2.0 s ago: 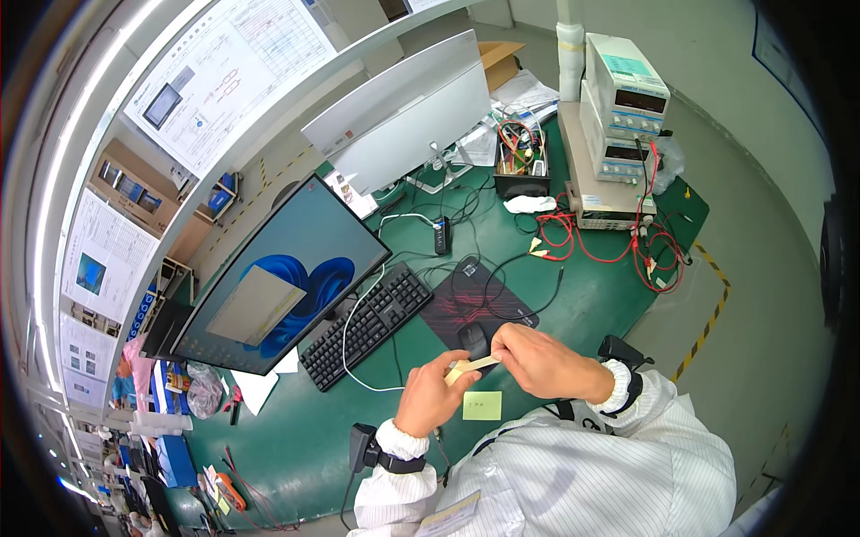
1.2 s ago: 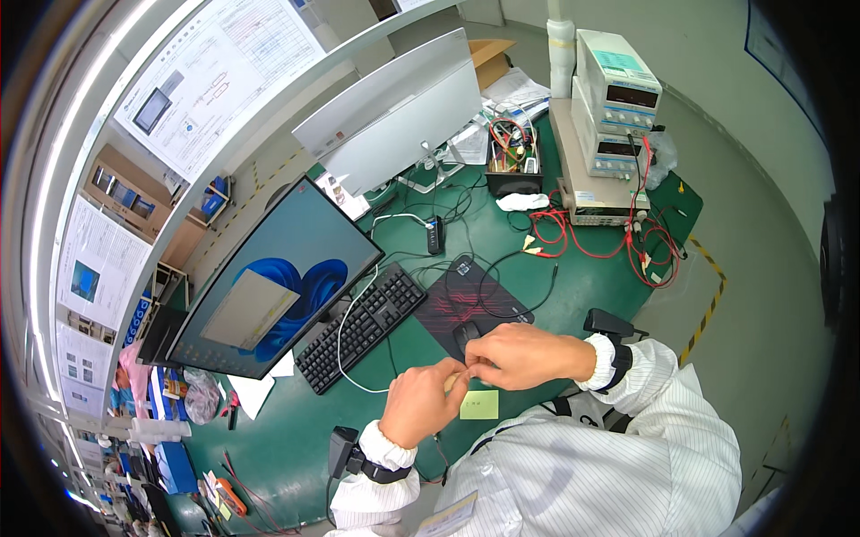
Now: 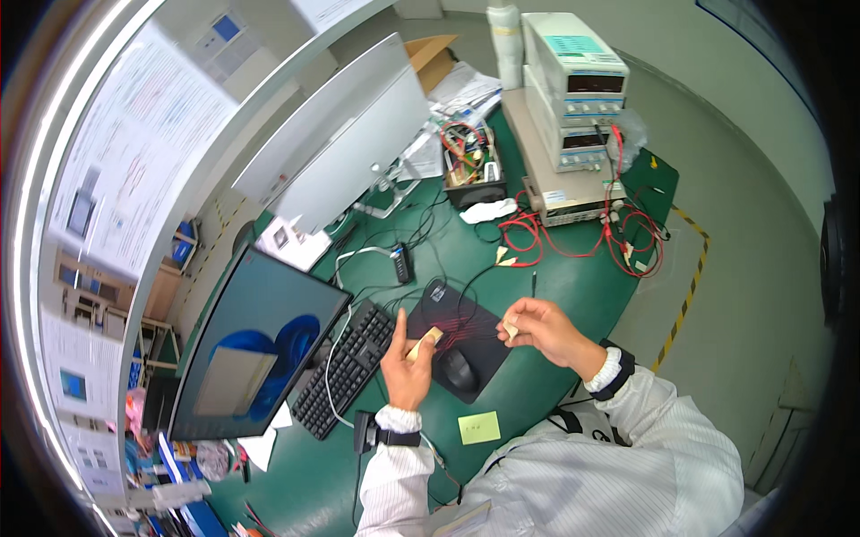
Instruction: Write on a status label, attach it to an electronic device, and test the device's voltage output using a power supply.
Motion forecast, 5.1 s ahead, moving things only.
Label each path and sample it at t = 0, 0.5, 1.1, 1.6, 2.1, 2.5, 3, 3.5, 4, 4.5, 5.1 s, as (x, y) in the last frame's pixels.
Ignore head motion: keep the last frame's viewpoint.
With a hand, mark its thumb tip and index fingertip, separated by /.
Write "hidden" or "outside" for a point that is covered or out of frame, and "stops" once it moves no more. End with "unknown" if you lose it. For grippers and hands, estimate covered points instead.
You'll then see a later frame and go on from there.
roll of masking tape: (425, 344) (456, 240) (456, 238) (456, 238) (456, 238) (456, 238) (456, 238) (456, 238) (456, 238) (456, 238) hidden
small piece of masking tape: (511, 329) (586, 327) (492, 393) (502, 423) (507, 443) (430, 515) outside outside outside outside outside
yellow-green sticky note label: (478, 428) (478, 428) (479, 428) (481, 425) (475, 441) (425, 521) outside outside outside outside outside
left hand: (430, 337)/(406, 311) (459, 274)/(444, 250) (486, 435)/(460, 422) (495, 429)/(461, 417) (491, 442)/(454, 424) (458, 508)/(418, 496) outside outside outside outside outside
right hand: (510, 320)/(506, 326) (586, 334)/(578, 325) (500, 389)/(496, 389) (505, 420)/(504, 411) (505, 437)/(502, 431) (433, 508)/(430, 502) outside outside outside outside outside

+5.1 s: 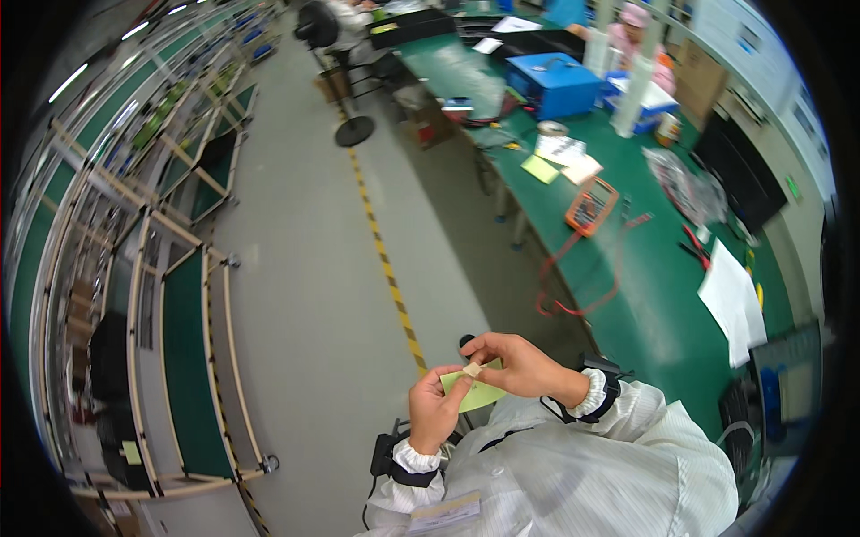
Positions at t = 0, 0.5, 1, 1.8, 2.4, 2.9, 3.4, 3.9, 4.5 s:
small piece of masking tape: (472, 369) (343, 291) hidden hidden (110, 354) stops
yellow-green sticky note label: (473, 389) (345, 304) (231, 298) (133, 343) (117, 355) stops
black oblong electronic device: hidden hidden hidden (106, 367) (106, 367) (106, 367) (106, 367) (99, 363) (182, 424)
left hand: (466, 379)/(463, 368) (355, 309)/(352, 307) (241, 296)/(245, 298) (147, 346)/(152, 349) (128, 358)/(133, 360) (130, 360)/(134, 360) (163, 376)/(166, 378) (182, 387)/(186, 388) (234, 457)/(238, 448)
right hand: (476, 372)/(465, 353) (343, 297)/(334, 289) (228, 292)/(227, 291) (133, 341)/(133, 341) (116, 355)/(116, 355) (116, 355)/(114, 354) (108, 356)/(107, 354) (105, 357)/(101, 355) (180, 414)/(183, 421)

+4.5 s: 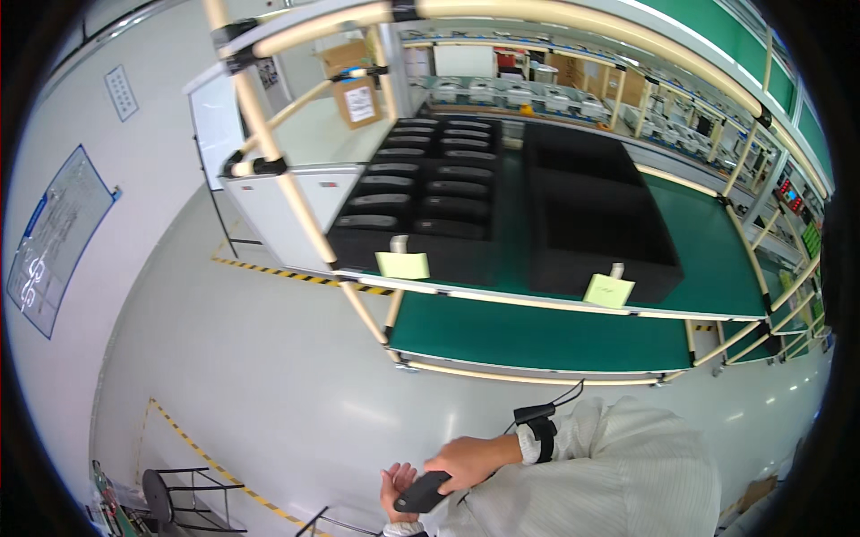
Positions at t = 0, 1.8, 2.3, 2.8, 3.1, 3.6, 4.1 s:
black oblong electronic device: (423, 491) (157, 522) hidden hidden hidden outside outside
left hand: (378, 475)/(396, 466) (161, 530)/(172, 527) outside unknown
right hand: (442, 492)/(434, 477) (150, 518)/(150, 512) unknown

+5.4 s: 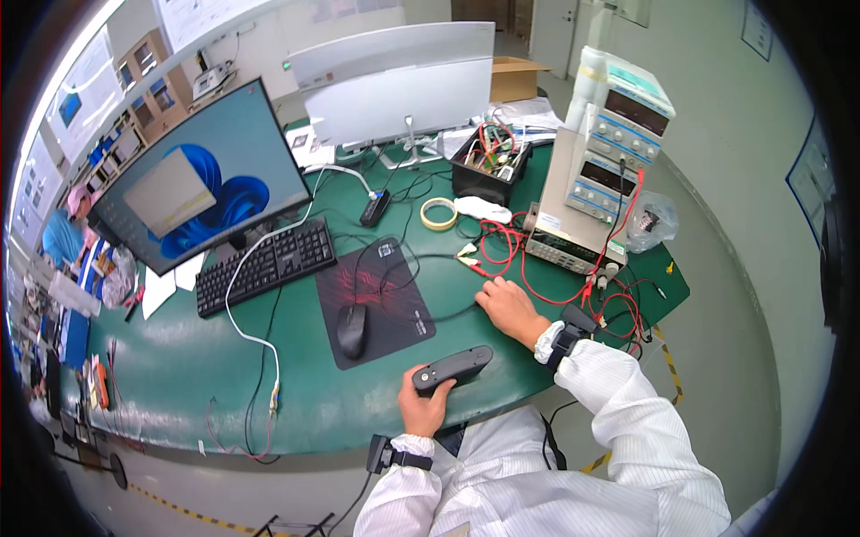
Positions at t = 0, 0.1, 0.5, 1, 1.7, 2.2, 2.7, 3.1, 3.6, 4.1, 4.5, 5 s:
black oblong electronic device: (453, 368) (454, 369) (452, 371) (452, 373) (461, 365) (462, 360) (465, 363) (465, 363) (461, 369) (466, 368) (477, 381) (478, 373)
black power cable with plug: (427, 320) (417, 299) (415, 303) (422, 308) (440, 313) (421, 309) stops
left hand: (452, 380)/(428, 368) (453, 380)/(429, 369) (460, 377)/(439, 366) (460, 378)/(440, 366) (464, 372)/(444, 358) (458, 377)/(438, 360) (461, 378)/(439, 362) (460, 379)/(439, 363) (457, 385)/(433, 364) (469, 440)/(464, 434) (477, 405)/(470, 401) (482, 398)/(475, 393)
right hand: (488, 305)/(482, 300) (480, 309)/(475, 302) (440, 366)/(441, 358) (452, 371)/(449, 361) (459, 374)/(460, 353) (549, 279)/(551, 259) (602, 144)/(622, 84) (599, 145)/(615, 87) (568, 234)/(585, 191) (492, 383)/(509, 337) (476, 398)/(494, 350) (474, 396)/(491, 351)

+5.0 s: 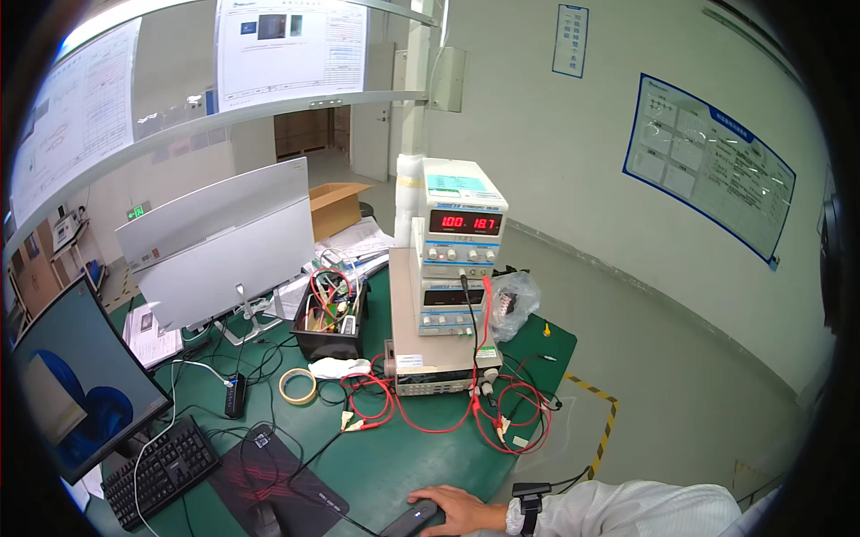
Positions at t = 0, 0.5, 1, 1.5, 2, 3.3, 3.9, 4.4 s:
black oblong electronic device: (413, 520) (410, 520) (407, 519) (408, 519) (408, 518) (393, 522) stops
left hand: (430, 523)/(421, 522) (428, 520)/(418, 518) (425, 518)/(416, 516) (424, 518)/(415, 515) (424, 519)/(414, 516) outside outside/(367, 535) outside
right hand: outside/(413, 495) outside/(411, 497) outside/(408, 496) outside/(407, 498) outside/(409, 499) (443, 478)/(438, 442) (442, 260)/(444, 192) (438, 267)/(436, 199)

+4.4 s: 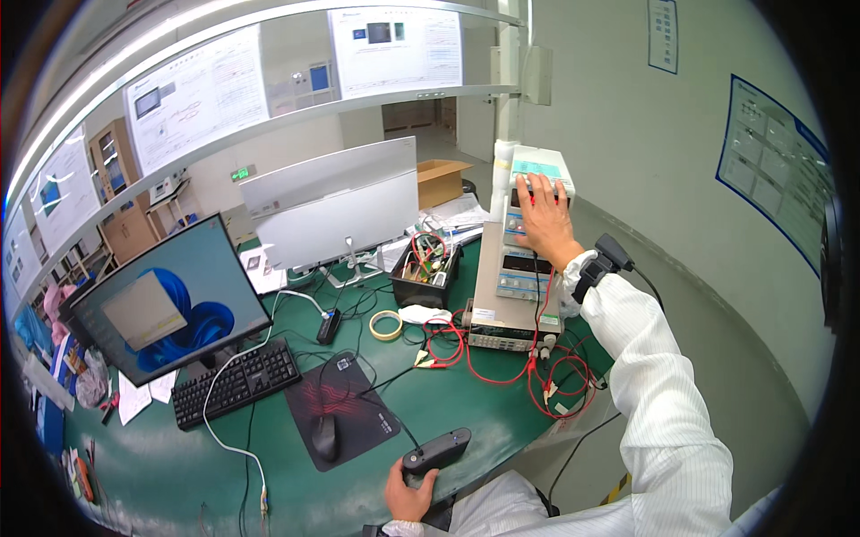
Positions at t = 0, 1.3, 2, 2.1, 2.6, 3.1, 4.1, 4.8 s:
red test lead with metal plug: (575, 362) (575, 362) (575, 362) (575, 362) (569, 362) (570, 355) (465, 384) (468, 391)
left hand: (433, 471)/(405, 462) (426, 462)/(404, 452) (420, 471)/(398, 459) (421, 471)/(400, 458) (427, 470)/(406, 459) (441, 463)/(423, 450) (428, 470)/(410, 456) (432, 467)/(413, 453)
right hand: (518, 237)/(518, 179) (383, 322)/(393, 326) (439, 412)/(439, 402) (503, 405)/(500, 401) (601, 344)/(599, 341) (602, 365)/(601, 367) (410, 431)/(411, 431) (412, 449)/(411, 443)

